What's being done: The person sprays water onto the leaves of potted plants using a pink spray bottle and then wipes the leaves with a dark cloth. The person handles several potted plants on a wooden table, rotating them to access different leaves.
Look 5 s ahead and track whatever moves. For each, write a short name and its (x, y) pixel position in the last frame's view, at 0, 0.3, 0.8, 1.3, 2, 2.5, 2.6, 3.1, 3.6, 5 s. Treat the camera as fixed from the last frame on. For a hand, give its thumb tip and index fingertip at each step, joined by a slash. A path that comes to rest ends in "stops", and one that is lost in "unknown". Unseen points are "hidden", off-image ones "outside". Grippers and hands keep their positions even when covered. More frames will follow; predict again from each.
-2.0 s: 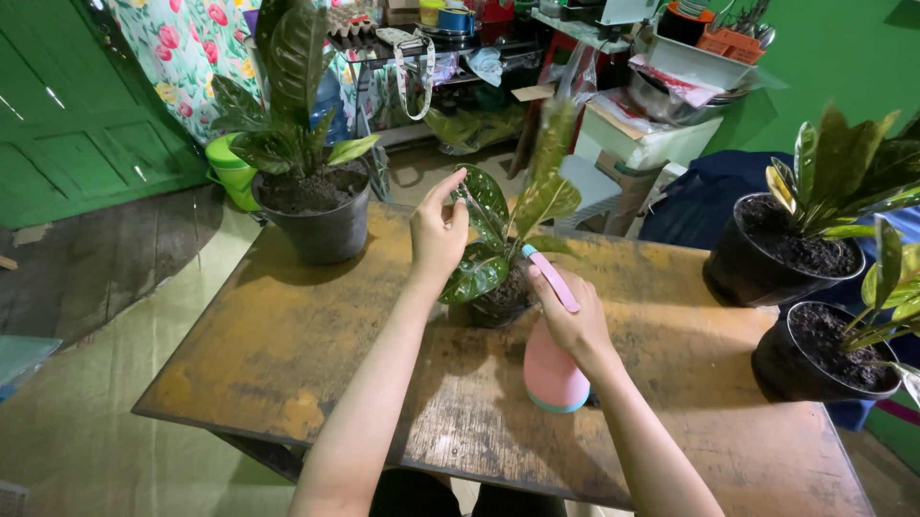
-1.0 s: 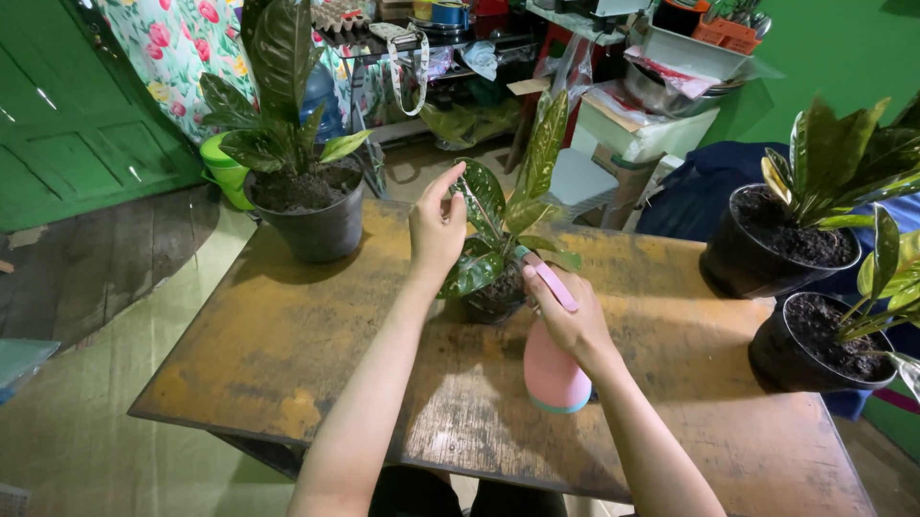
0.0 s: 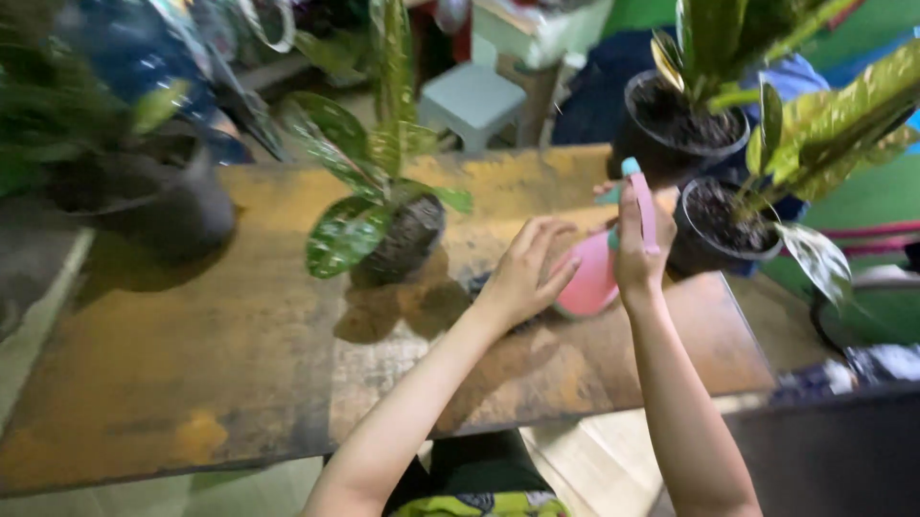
dark cloth: (482, 286) (482, 286) (482, 286) (505, 298) (486, 293) (402, 298) (388, 293) (384, 165) (334, 137) (327, 181)
left hand: (577, 265)/(577, 227) (610, 287)/(598, 225) (594, 283)/(592, 227) (498, 308)/(499, 277) (467, 277)/(476, 269) (377, 283)/(385, 255) (356, 276)/(363, 248) (304, 101)/(310, 79) (278, 95)/(322, 72) (229, 120)/(304, 75)
right hand: (632, 185)/(608, 184) (641, 185)/(624, 181) (608, 207)/(658, 168) (516, 265)/(520, 255) (478, 310)/(478, 277) (395, 323)/(386, 271) (389, 311)/(375, 266) (388, 175)/(381, 141) (338, 168)/(327, 153) (352, 185)/(308, 169)

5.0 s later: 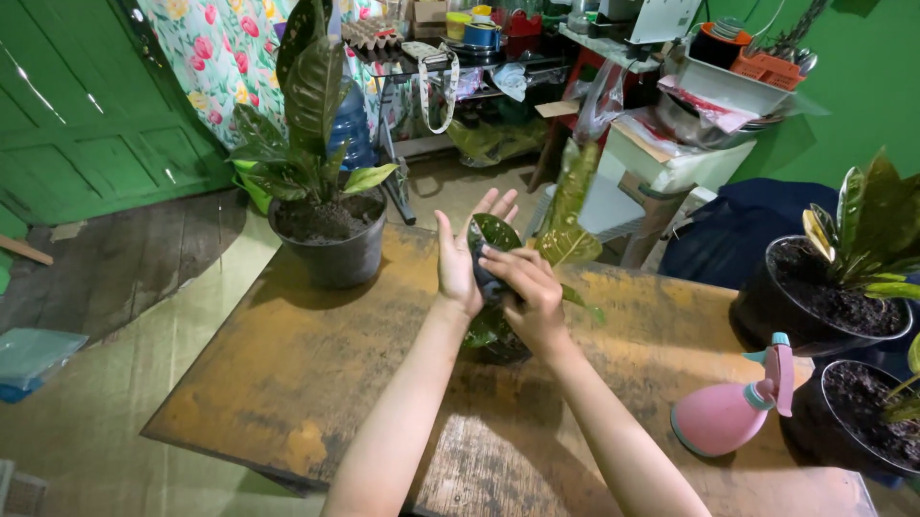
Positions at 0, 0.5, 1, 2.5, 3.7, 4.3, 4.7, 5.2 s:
dark cloth: (490, 273) (486, 234) (496, 280) (494, 272) (510, 281) (532, 273) (513, 284) (522, 269)
left hand: (432, 209)/(495, 185) (433, 211)/(490, 189) (436, 209)/(485, 184) (466, 238)/(500, 222) (473, 238)/(496, 238) (499, 258)/(490, 254) (492, 257)/(506, 281) (488, 259)/(499, 270)
right hand: (507, 279)/(479, 260) (502, 235)/(479, 213) (503, 288)/(480, 263) (509, 283)/(487, 260) (522, 291)/(502, 267) (535, 280)/(523, 256) (525, 299)/(506, 270) (532, 279)/(517, 256)

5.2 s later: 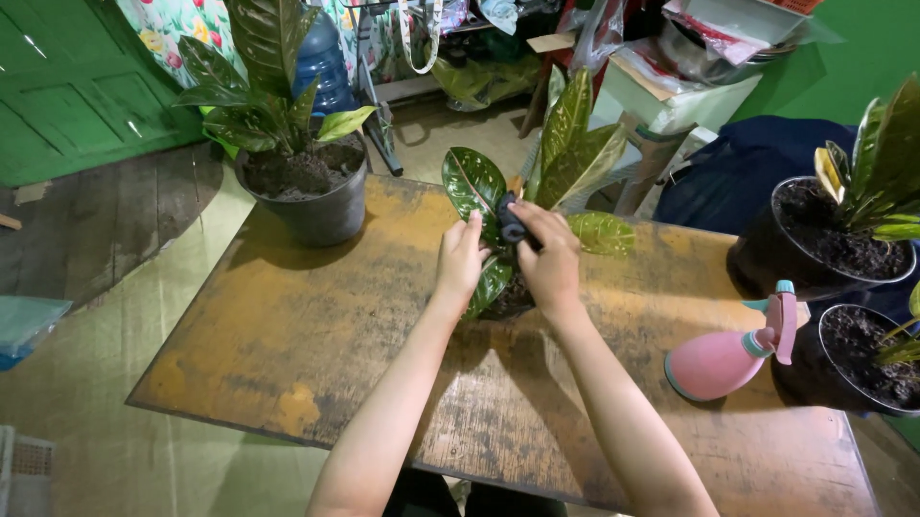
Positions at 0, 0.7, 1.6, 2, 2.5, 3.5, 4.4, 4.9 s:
dark cloth: (513, 221) (504, 222) (506, 247) (499, 246) (491, 245) (514, 256) (482, 229) (488, 235)
left hand: (477, 211)/(489, 223) (481, 210)/(495, 231) (484, 208)/(495, 228) (484, 210)/(496, 239) (474, 203)/(506, 230) (479, 210)/(492, 227) (457, 191)/(484, 214) (453, 191)/(484, 217)
right hand: (524, 232)/(508, 207) (518, 236)/(501, 206) (519, 269)/(500, 239) (518, 262)/(499, 233) (510, 260)/(488, 232) (529, 275)/(515, 239) (498, 240)/(477, 213) (501, 243)/(483, 219)

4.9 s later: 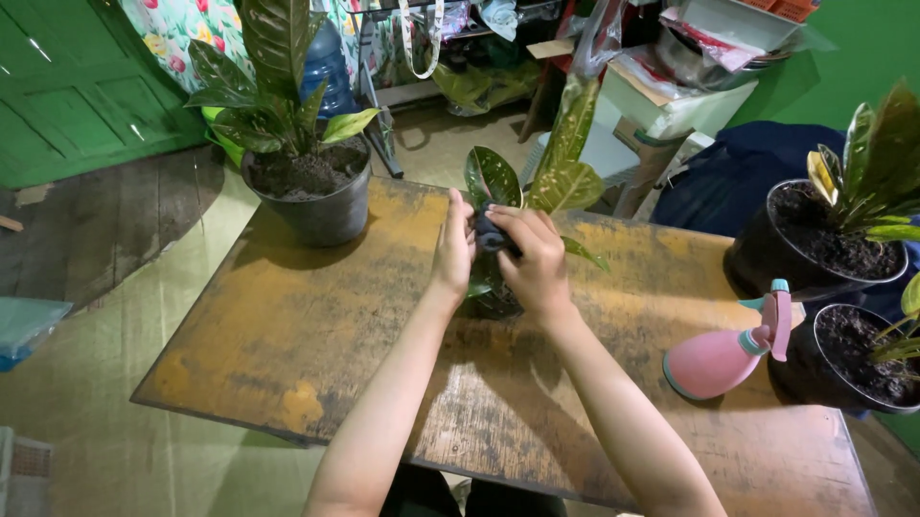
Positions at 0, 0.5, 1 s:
left hand: (456, 188)/(486, 214) (448, 189)/(500, 207) (453, 185)/(487, 177)

